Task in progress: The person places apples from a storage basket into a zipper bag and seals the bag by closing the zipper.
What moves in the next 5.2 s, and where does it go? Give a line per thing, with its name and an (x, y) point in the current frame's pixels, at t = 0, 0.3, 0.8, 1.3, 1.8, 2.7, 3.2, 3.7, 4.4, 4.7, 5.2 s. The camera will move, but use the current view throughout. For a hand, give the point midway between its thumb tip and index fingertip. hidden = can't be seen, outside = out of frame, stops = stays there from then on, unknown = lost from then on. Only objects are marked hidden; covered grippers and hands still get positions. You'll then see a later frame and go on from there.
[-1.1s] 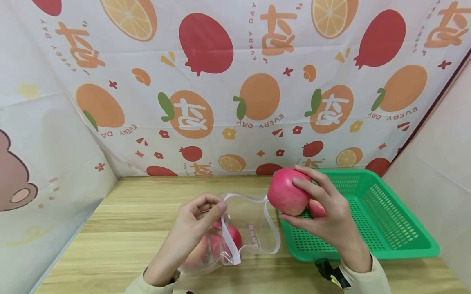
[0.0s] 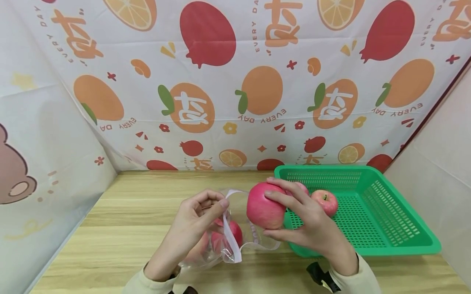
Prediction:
red apple: (266, 206) (260, 212) (255, 216) (252, 218) (252, 241) stops
right hand: (251, 217) (245, 222) (239, 227) (235, 229) (240, 223) (261, 203) (279, 196) (305, 183) (329, 169) (330, 164) (317, 162)

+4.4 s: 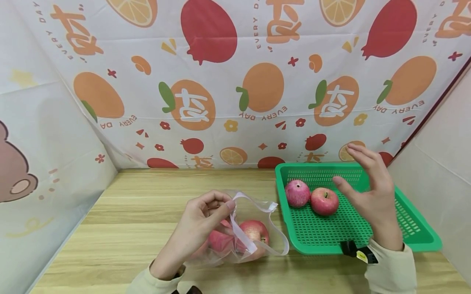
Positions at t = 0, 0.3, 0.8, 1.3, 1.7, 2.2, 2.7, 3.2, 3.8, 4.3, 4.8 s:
red and yellow apple: (325, 202) (325, 202) (325, 202) (325, 202) (325, 202) (323, 203) (319, 200) (324, 200) (328, 180) (332, 166) (333, 156)
left hand: (222, 207) (223, 208) (222, 208) (223, 208) (222, 207) (223, 208) (224, 211) (227, 216) (233, 218) stops
right hand: (331, 166) (332, 161) (318, 160) (303, 171) (298, 183) (298, 192) (301, 202) (304, 202) (305, 178) (310, 166) (316, 157)

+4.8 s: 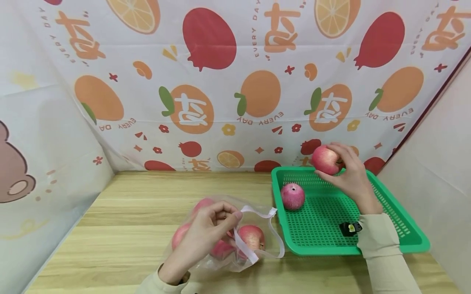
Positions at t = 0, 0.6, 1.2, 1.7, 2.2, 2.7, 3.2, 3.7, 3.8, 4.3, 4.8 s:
red and yellow apple: (326, 160) (328, 155) (331, 162) (328, 174) (318, 185) (311, 192) (292, 199) (278, 204) (275, 205) (264, 212) (253, 218)
left hand: (230, 219) (229, 220) (230, 221) (233, 223) (232, 223) (231, 219) (231, 211) (229, 205) (229, 205) (227, 203) (222, 202)
right hand: (311, 161) (311, 155) (313, 165) (310, 178) (300, 190) (294, 197) (275, 205) (260, 211) (257, 213) (245, 219) (237, 224)

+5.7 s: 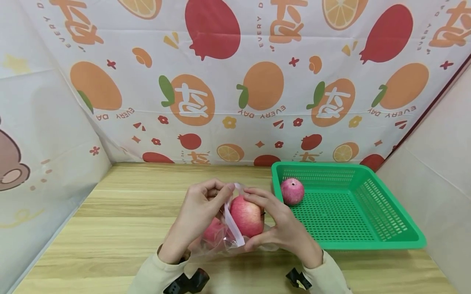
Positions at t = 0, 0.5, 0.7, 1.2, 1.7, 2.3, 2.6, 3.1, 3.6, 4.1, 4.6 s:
red and yellow apple: (247, 216) (245, 229) stops
left hand: (222, 194) (215, 190) (214, 189) (213, 188) (215, 189) (216, 191) (216, 191) (215, 193) stops
right hand: (231, 222) (237, 216) (247, 209) (258, 200) (275, 192) (300, 183) (318, 177) (322, 166) (317, 152) (302, 150) (291, 156)

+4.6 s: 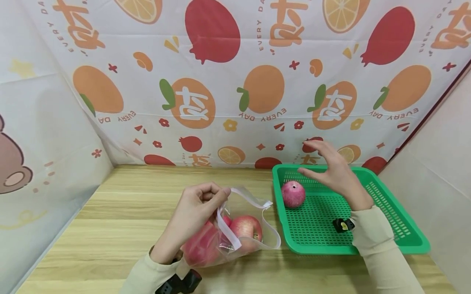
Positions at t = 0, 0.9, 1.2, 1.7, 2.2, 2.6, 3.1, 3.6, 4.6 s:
right hand: (291, 158) (277, 178) (276, 180) (275, 190) (277, 198) (278, 200) (279, 200) (279, 201) (279, 188)

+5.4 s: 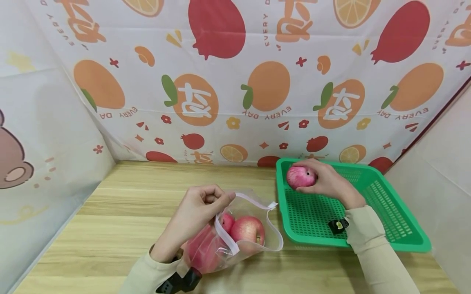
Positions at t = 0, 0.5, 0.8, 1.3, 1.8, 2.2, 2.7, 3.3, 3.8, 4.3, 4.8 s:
pink streaked apple: (301, 177) (304, 172) (305, 168) (308, 164) (312, 162) (312, 162) (313, 162) (313, 163) (310, 172) (308, 180) (305, 190)
clear zipper bag: (230, 232) (232, 233) (232, 233) (232, 234) (231, 236) (229, 240) stops
right hand: (283, 179) (287, 174) (288, 172) (292, 168) (295, 165) (295, 165) (294, 167) (293, 169) (290, 180) (289, 189) (288, 202)

